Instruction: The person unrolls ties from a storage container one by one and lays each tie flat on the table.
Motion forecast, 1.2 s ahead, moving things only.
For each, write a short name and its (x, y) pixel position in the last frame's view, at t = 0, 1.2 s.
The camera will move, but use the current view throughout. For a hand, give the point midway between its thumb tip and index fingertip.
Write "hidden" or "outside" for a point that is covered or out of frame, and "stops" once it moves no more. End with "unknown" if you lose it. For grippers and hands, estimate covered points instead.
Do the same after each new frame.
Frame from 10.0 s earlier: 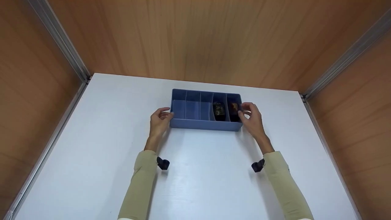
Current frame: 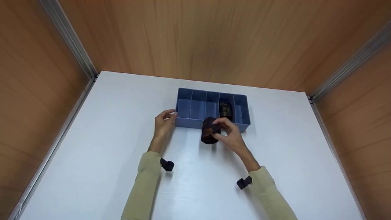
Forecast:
navy tie with orange flowers: (210, 131) (199, 131)
left hand: (173, 112) (171, 120)
right hand: (211, 129) (199, 129)

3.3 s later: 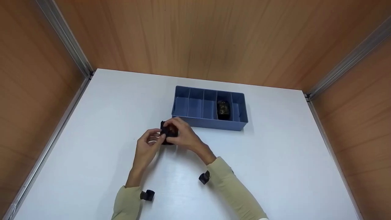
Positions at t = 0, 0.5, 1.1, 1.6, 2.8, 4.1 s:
navy tie with orange flowers: (169, 133) (161, 136) (153, 135) (148, 136) (142, 137) (153, 137)
left hand: (160, 133) (154, 134) (146, 134) (141, 134) (130, 134) (142, 134)
right hand: (161, 132) (154, 133) (144, 134) (140, 133) (140, 135) (149, 135)

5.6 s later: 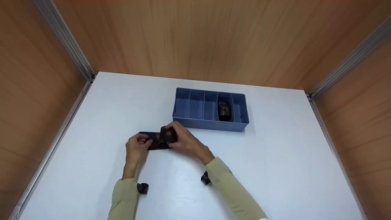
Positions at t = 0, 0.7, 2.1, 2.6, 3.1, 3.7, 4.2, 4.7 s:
navy tie with orange flowers: (161, 139) (164, 139) (165, 140) (167, 140) (167, 140) (169, 140) stops
left hand: (147, 139) (156, 137) stops
right hand: (164, 136) (168, 136) (172, 136) (177, 137) (179, 137) (184, 137) (187, 138) (191, 138)

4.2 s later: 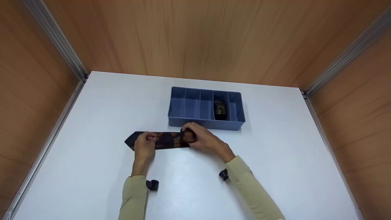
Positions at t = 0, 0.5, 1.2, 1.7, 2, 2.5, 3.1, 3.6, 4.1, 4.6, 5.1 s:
navy tie with orange flowers: (166, 140) (167, 140) (169, 140) (171, 140) (172, 139) (174, 140) (175, 139) (177, 139) (177, 139) stops
right hand: (183, 138) (187, 138) (195, 138) (196, 137) (199, 138) (204, 138) (208, 138) (211, 139) (213, 139) (217, 138) (220, 139)

